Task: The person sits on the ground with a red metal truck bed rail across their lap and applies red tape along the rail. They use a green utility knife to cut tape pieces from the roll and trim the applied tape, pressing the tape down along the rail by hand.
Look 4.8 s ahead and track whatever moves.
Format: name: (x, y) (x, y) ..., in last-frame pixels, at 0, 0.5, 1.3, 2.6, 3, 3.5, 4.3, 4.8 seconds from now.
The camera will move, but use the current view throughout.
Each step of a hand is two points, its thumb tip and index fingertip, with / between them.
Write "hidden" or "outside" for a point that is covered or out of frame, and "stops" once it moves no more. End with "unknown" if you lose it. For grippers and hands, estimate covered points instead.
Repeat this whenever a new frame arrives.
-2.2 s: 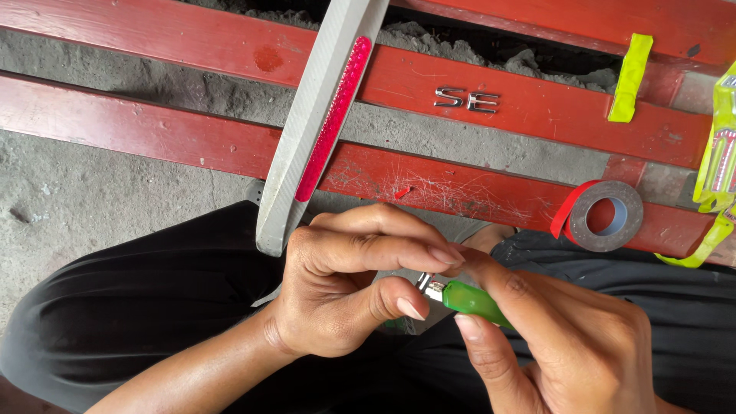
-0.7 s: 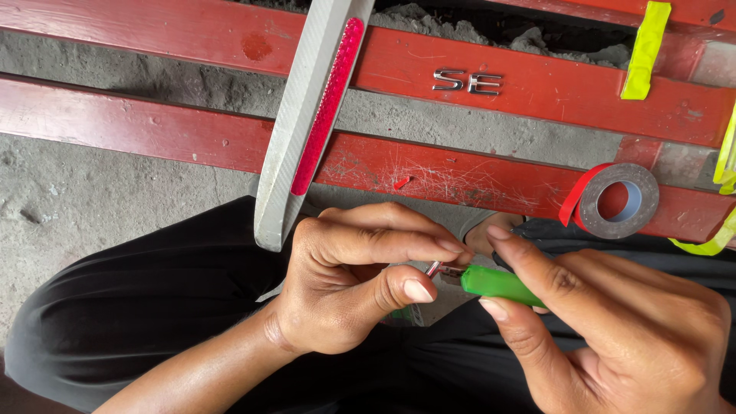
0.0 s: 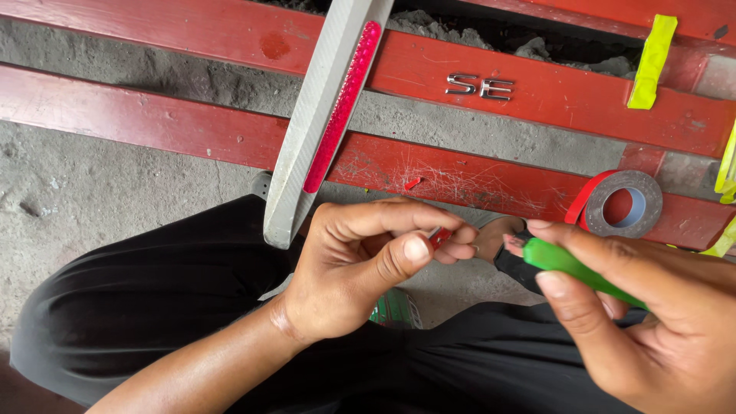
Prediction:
green utility knife: (581, 271) (592, 252) (535, 250) (563, 277) (557, 289) (551, 329) (638, 332) (623, 346)
small chrome letter with red tape backing: (438, 237) (475, 243) (495, 261) (503, 307) (492, 315) (489, 328) (560, 331) (538, 340)
left hand: (426, 248)/(456, 223) (452, 238)/(494, 231) (475, 255)/(486, 238) (457, 316)/(456, 305) (449, 316)/(457, 294) (462, 332)/(452, 316) (462, 354)/(474, 341) (489, 357)/(452, 322)
right hand: (546, 269)/(544, 219) (542, 276)/(517, 261) (530, 256)/(489, 280) (526, 315)/(501, 312) (503, 325)/(498, 317) (486, 335)/(491, 311) (555, 366)/(546, 298) (531, 374)/(523, 303)

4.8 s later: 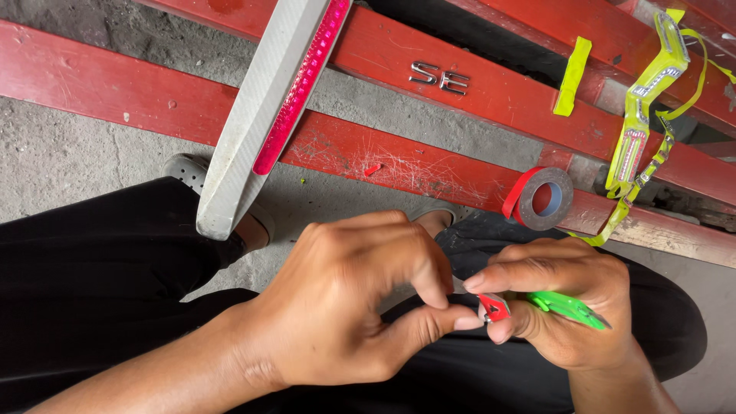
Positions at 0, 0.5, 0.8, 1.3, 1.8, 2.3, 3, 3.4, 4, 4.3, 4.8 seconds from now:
green utility knife: (560, 306) (556, 312) (555, 320) (552, 319) (566, 288) (542, 275) (522, 295) (494, 285) (491, 275) (488, 277) (484, 279)
small chrome letter with red tape backing: (493, 308) (481, 307) (476, 306) (471, 312) (473, 297) (464, 304) (448, 281) (445, 272) stops
left hand: (465, 323)/(432, 295) (453, 319)/(457, 320) (450, 324)/(453, 314) (449, 330)/(451, 310) (440, 310)/(440, 297) (460, 315)/(479, 281) (449, 296)/(465, 250) (445, 291)/(455, 252) (446, 289)/(456, 253) stops
right hand: (489, 337)/(479, 277) (473, 332)/(473, 271) (467, 328)/(471, 278) (470, 329)/(469, 291) (494, 292)/(471, 278) (481, 291)/(465, 290) (501, 300)/(496, 254) (490, 284)/(490, 266) (498, 263)/(503, 247) (491, 268)/(499, 249) (485, 279)/(493, 256)

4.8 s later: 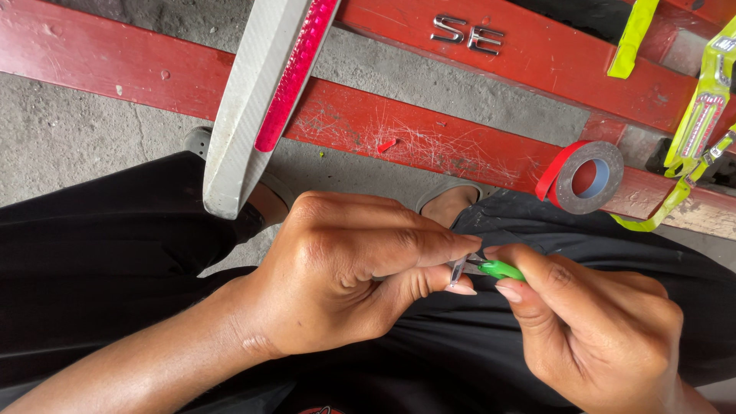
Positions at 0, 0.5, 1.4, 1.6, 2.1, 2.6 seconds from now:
green utility knife: (507, 271) (498, 272) (572, 260) (584, 259) (580, 212) (517, 193)
small chrome letter with red tape backing: (458, 270) (456, 271) (429, 206) (428, 182) (452, 156) hidden
left hand: (457, 280)/(475, 246) (462, 285)/(468, 245) (433, 217)/(444, 184) (435, 186)/(447, 164) (466, 165)/(456, 132) (416, 172)/(439, 150)
right hand: (508, 270)/(520, 245) (501, 273)/(508, 248) (548, 253)/(547, 228) (562, 254)/(563, 224) (565, 215)/(565, 184) (515, 199)/(521, 170)

